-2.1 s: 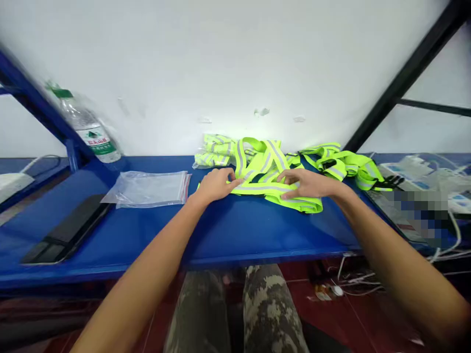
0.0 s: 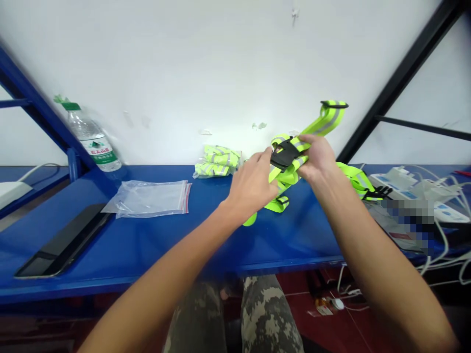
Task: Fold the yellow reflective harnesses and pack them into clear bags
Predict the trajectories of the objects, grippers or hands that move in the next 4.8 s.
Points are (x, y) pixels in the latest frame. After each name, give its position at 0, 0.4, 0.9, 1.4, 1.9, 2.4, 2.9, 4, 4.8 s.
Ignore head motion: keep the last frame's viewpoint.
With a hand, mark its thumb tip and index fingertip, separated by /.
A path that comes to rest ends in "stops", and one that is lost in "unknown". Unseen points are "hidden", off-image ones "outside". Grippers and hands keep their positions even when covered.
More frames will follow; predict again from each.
yellow reflective harness: (286, 167) (281, 175) (287, 173) (307, 88) (263, 190) (263, 182) stops
left hand: (269, 178)/(270, 147) (235, 170)/(244, 169) (230, 174)/(233, 179) (220, 94)/(235, 74) (257, 213)/(243, 189) (259, 194)/(264, 181) (274, 205)/(269, 188) (271, 205)/(265, 192) (269, 207)/(280, 198)
right hand: (293, 134)/(296, 137) (308, 141)/(311, 139) (342, 135)/(355, 139) (370, 96)/(372, 91) (293, 186)/(298, 186) (291, 187)/(297, 185) (291, 182)/(290, 185) (276, 206)/(283, 205) (299, 189)/(303, 185)

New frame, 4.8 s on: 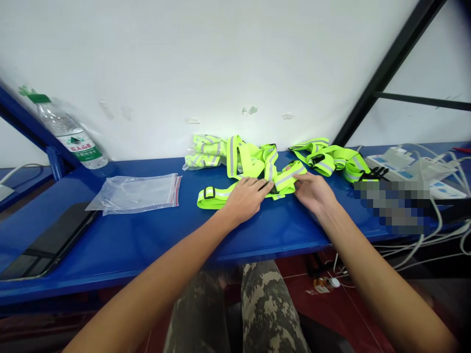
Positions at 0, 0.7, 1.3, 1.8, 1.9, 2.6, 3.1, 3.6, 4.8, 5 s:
left hand: (262, 195)/(273, 184) (259, 196)/(269, 186) (280, 209)/(269, 196) (266, 210)/(263, 185) (262, 204)/(262, 190) (252, 204)/(251, 192) (228, 201)/(210, 189) (236, 181)/(234, 161) (260, 200)/(262, 188) (259, 199)/(264, 189)
right hand: (292, 174)/(297, 169) (303, 179)/(303, 173) (296, 191)/(301, 188) (271, 196)/(264, 195) (270, 196)/(263, 194) (260, 207)/(251, 200) (261, 207)/(249, 201) (261, 206)/(250, 197) (270, 201)/(266, 194) (273, 200)/(265, 189)

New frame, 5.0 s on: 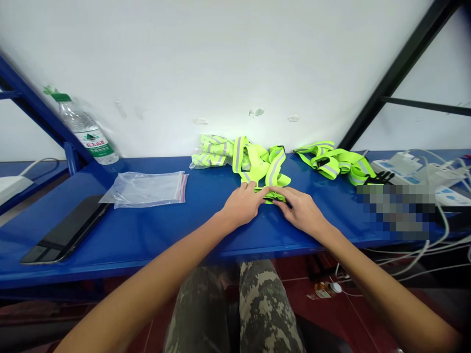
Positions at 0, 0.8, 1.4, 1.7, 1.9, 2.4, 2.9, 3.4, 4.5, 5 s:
yellow reflective harness: (262, 172) (262, 172) (262, 173) (263, 174) (261, 176) (260, 177) (259, 177) (259, 177) (256, 188) (254, 188)
left hand: (262, 199)/(268, 190) (265, 197)/(267, 189) (271, 197)/(261, 194) (272, 191)/(262, 196) (268, 183)/(259, 197) (263, 186)/(252, 187) (263, 179)/(249, 186) (267, 196)/(253, 182) (253, 184)/(248, 176) (245, 177)/(244, 173)
right hand: (276, 201)/(269, 190) (277, 204)/(268, 187) (275, 198)/(271, 186) (275, 196)/(271, 188) (274, 193)/(269, 186) (272, 192)/(263, 189) (265, 210)/(264, 192) (266, 194)/(264, 191) (263, 193)/(262, 193) (252, 216)/(250, 198)

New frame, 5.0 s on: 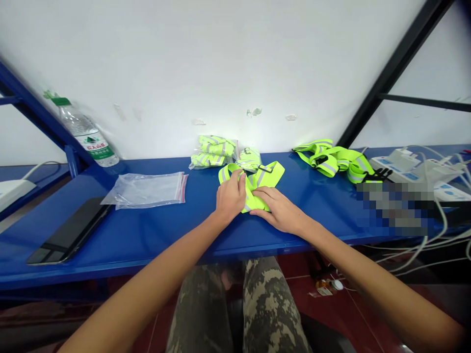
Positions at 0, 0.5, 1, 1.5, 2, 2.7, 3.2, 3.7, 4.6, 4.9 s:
yellow reflective harness: (253, 187) (255, 185) (253, 187) (252, 193) (255, 191) (261, 184) (257, 189) (246, 186) (232, 174) (231, 174)
left hand: (244, 176)/(243, 173) (254, 187)/(247, 191) (249, 169)/(245, 182) (244, 176)/(238, 180) (247, 178)/(242, 180) (253, 177)/(243, 186) (251, 174)/(244, 192) (235, 165)/(235, 177) (240, 166)/(233, 160) (233, 165)/(229, 161)
right hand: (252, 215)/(249, 197) (253, 204)/(250, 197) (253, 181)/(257, 194) (251, 176)/(254, 187) (253, 213)/(253, 190) (261, 184)/(263, 177) (257, 177)/(258, 183) (241, 172)/(250, 175) (239, 159)/(244, 163) (226, 181)/(241, 158)

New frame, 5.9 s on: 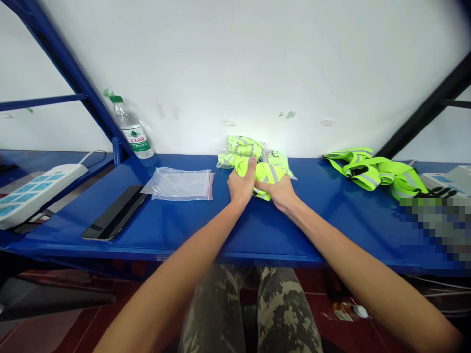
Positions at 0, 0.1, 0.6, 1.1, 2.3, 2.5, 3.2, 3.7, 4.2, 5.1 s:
yellow reflective harness: (261, 176) (262, 176) (273, 175) (280, 176) (281, 174) (276, 179) (280, 176) (283, 176) (278, 182) (283, 177)
clear zip bag: (180, 182) (180, 182) (203, 182) (221, 185) (225, 180) (224, 181) (237, 171) (237, 172) (230, 170) (245, 166)
clear zip bag: (178, 196) (178, 196) (197, 192) (213, 193) (231, 186) stops
left hand: (255, 159)/(252, 166) (256, 160)/(253, 170) (248, 180)/(242, 163) (252, 185)/(251, 181) (252, 177)/(250, 183) (252, 175)/(252, 177) (259, 191)/(259, 175) (257, 187)/(258, 174) (248, 170)/(240, 152) (269, 175)/(267, 159)
right hand: (252, 182)/(259, 170) (254, 182)/(260, 171) (268, 180)/(275, 168) (275, 181)/(280, 169) (276, 182)/(280, 168) (276, 185)/(277, 170) (277, 182)/(279, 169) (283, 182)/(282, 169) (279, 188)/(277, 173) (274, 182)/(279, 168)

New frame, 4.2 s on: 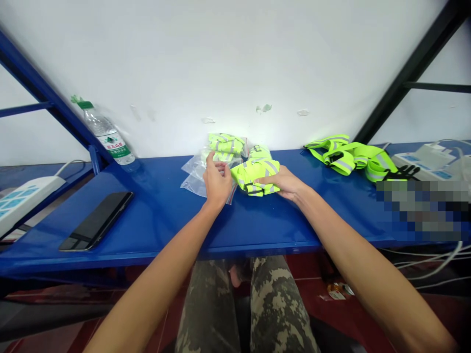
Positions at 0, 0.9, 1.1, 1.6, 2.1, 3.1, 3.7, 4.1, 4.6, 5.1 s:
yellow reflective harness: (255, 176) (260, 171) (260, 169) (265, 172) (264, 171) (254, 167) (254, 167) (254, 168) (254, 166) (251, 162)
clear zip bag: (210, 170) (222, 164) (220, 165) (225, 167) (226, 164) (228, 166) (228, 168) (229, 172) (225, 170) (223, 172)
left hand: (227, 167)/(217, 151) (246, 170)/(243, 156) (248, 170)/(245, 160) (251, 176)/(254, 160) (247, 182)/(247, 156) (258, 184)/(251, 168) (247, 181)/(247, 171) (256, 185)/(258, 170) (256, 181)/(257, 173) (252, 175)/(255, 164)
right hand: (256, 183)/(255, 168) (250, 177)/(256, 163) (254, 173)/(262, 161) (258, 172)/(263, 165) (257, 172)/(266, 163) (259, 170)/(258, 162) (254, 170)/(259, 164) (257, 168)/(263, 166) (254, 163)/(259, 163) (260, 166)/(260, 164)

